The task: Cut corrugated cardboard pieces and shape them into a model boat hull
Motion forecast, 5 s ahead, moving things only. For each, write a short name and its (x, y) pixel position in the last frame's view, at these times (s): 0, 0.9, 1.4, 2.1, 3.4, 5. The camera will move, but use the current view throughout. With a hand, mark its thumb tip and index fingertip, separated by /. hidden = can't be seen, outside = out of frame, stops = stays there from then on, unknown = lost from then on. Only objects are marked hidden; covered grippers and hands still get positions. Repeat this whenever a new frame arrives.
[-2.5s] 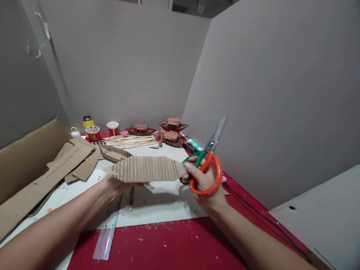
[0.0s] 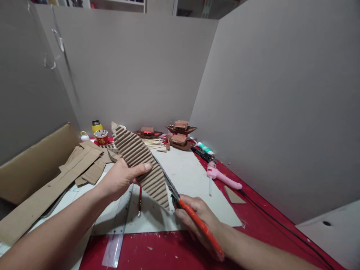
leaf-shaped corrugated cardboard piece: (141, 164) (147, 178) (156, 189) (165, 203) (119, 144) (165, 146)
scissors with green and orange handles: (179, 200) (177, 198) (180, 201) (184, 203) (164, 213) (167, 211)
cardboard boat hull with printed characters: (114, 155) (114, 155) (114, 155) (114, 155) (114, 155) (129, 161)
left hand: (152, 165)/(149, 165) (151, 162)/(150, 162) (158, 171)/(156, 172) (157, 169)/(154, 175) (109, 130)/(106, 136) (124, 162)/(128, 155)
right hand: (174, 208)/(185, 217) (172, 209)/(183, 215) (173, 211)/(180, 217) (174, 212)/(172, 213) (175, 216)/(173, 213) (170, 150)/(169, 147)

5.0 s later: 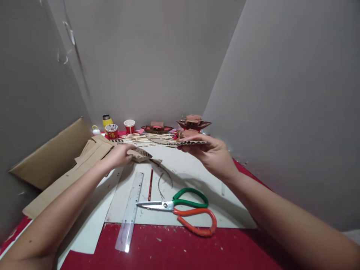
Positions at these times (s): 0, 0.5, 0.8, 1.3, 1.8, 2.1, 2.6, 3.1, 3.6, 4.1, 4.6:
leaf-shaped corrugated cardboard piece: (177, 142) (187, 142) (190, 157) (211, 162) (213, 165) (206, 168) (212, 170) (187, 210) (170, 216) stops
cardboard boat hull with printed characters: (139, 155) (150, 164) (158, 186) (163, 176) (174, 222) (172, 211) (168, 181) (167, 221) (161, 226) (170, 232) (169, 231)
left hand: (134, 157)/(139, 150) (139, 166)/(145, 168) (144, 189)/(155, 190) (152, 184)/(156, 188) (177, 253)/(176, 240) (172, 229)/(173, 229) (167, 199)/(169, 199) (141, 218)/(148, 216) (144, 183)/(139, 183) (146, 186)/(142, 185) (150, 192)/(144, 188)
right hand: (183, 147)/(182, 143) (191, 147)/(192, 143) (197, 163)/(198, 158) (216, 168)/(217, 162) (216, 171)/(217, 164) (211, 174)/(212, 169) (217, 175)/(218, 168) (208, 219)/(195, 208) (197, 227)/(182, 222) (193, 227)/(182, 227) (202, 226)/(183, 227)

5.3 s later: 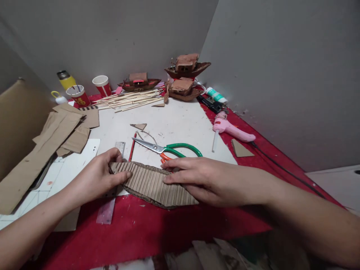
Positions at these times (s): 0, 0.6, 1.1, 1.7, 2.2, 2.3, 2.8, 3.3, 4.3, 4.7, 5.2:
leaf-shaped corrugated cardboard piece: (155, 185) (154, 190) (144, 206) (143, 212) (140, 216) (141, 216) (144, 197) (148, 181) (146, 180) (146, 186) (148, 187)
cardboard boat hull with printed characters: (154, 200) (151, 203) (144, 207) (144, 212) (142, 216) (143, 215) (143, 192) (151, 177) (149, 176) (149, 182) (150, 183)
left hand: (130, 172)/(120, 167) (131, 173)/(125, 164) (134, 167)/(135, 155) (138, 177)/(145, 160) (137, 173)/(144, 155) (138, 173)/(144, 154) (143, 172)/(139, 147) (156, 190)/(154, 176) (154, 196)/(152, 176) (155, 202)/(153, 182) (156, 200)/(154, 182)
right hand: (186, 182)/(165, 185) (156, 181)/(150, 155) (139, 170)/(139, 166) (137, 175)/(138, 175) (134, 169)/(135, 172) (135, 169)/(136, 172) (140, 148)/(141, 153) (156, 138)/(155, 140) (153, 143)/(149, 144) (153, 145)/(154, 149) (153, 146)/(152, 147)

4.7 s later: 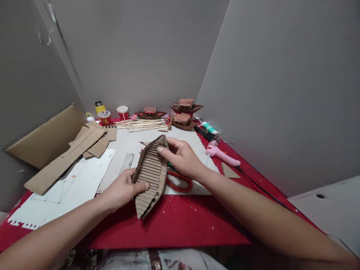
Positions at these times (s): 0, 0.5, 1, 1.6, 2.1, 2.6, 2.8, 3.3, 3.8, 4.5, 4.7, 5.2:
leaf-shaped corrugated cardboard piece: (150, 176) (152, 177) (152, 177) (138, 157) (129, 154) (128, 156) (128, 160) (129, 159) (129, 156) (146, 143) (149, 149) (95, 146)
scissors with green and orange handles: (172, 170) (172, 170) (172, 170) (172, 170) (172, 170) (172, 170) (172, 170) (172, 170) (172, 170) (172, 170) (172, 170) (161, 166)
cardboard boat hull with printed characters: (152, 176) (153, 177) (154, 177) (139, 158) (128, 155) (125, 159) (126, 163) (122, 177) (128, 177) (116, 158) (99, 154) (99, 154)
left hand: (155, 188)/(155, 178) (156, 187)/(156, 179) (156, 187)/(155, 179) (144, 168)/(142, 164) (129, 155)/(136, 156) (130, 163)/(136, 162) (131, 164)/(138, 162) (128, 161)/(134, 169) (129, 160)/(136, 167) (115, 151)/(113, 149) (113, 152)/(118, 155) (119, 158)/(118, 158)
right hand: (158, 149)/(158, 152) (158, 149)/(157, 151) (157, 152)/(154, 152) (172, 146)/(170, 135) unknown

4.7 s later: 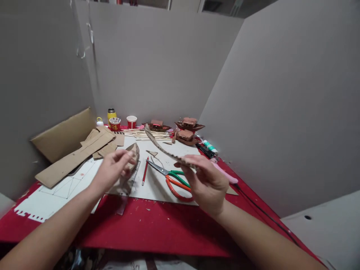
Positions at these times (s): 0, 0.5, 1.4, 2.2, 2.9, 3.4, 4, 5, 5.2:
leaf-shaped corrugated cardboard piece: (169, 153) (121, 144) (139, 163) (145, 158) (156, 158) (156, 160) (155, 161) (159, 165) (157, 163)
scissors with green and orange handles: (168, 174) (168, 173) (197, 142) (175, 160) (173, 167) (174, 169) (174, 171) (182, 163) (186, 157)
left hand: (134, 152)/(135, 156) (140, 157)/(138, 158) (154, 171)/(153, 172) (147, 127)/(146, 127) (156, 129)/(157, 128) (159, 128)/(159, 131) (159, 127)/(160, 130) (159, 129)/(160, 133) (156, 128)/(158, 130)
right hand: (183, 167)/(184, 163) (181, 181)/(179, 175) (172, 156)/(177, 156) (174, 170)/(171, 170) (170, 173)/(170, 178) (170, 173)/(165, 178) (170, 174)/(170, 183) (176, 166)/(173, 176) (183, 165)/(173, 173)

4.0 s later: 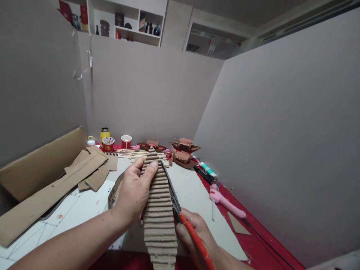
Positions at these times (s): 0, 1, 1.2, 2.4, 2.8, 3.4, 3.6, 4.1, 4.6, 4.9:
leaf-shaped corrugated cardboard piece: (159, 208) (163, 214) (160, 209) (151, 171) (153, 174) (153, 175) (152, 177) (157, 188) (161, 197) (161, 198)
scissors with green and orange handles: (179, 213) (187, 200) (192, 194) (181, 214) (180, 214) (182, 217) (180, 218) (182, 219) stops
left hand: (161, 162)/(161, 163) (161, 164)/(162, 167) (157, 162)/(159, 162) (161, 169)/(160, 169) (163, 171)/(162, 170) (163, 171)/(163, 171) (156, 163)/(156, 166) (160, 169)/(159, 173) stops
right hand: (176, 224)/(175, 232) (182, 207)/(178, 219) (191, 208)/(177, 216) (188, 240)/(173, 229) (178, 236)/(174, 229) (178, 228)/(186, 236) (177, 231)/(182, 237) (180, 230)/(178, 237) (176, 226)/(174, 233) (180, 230)/(175, 240)

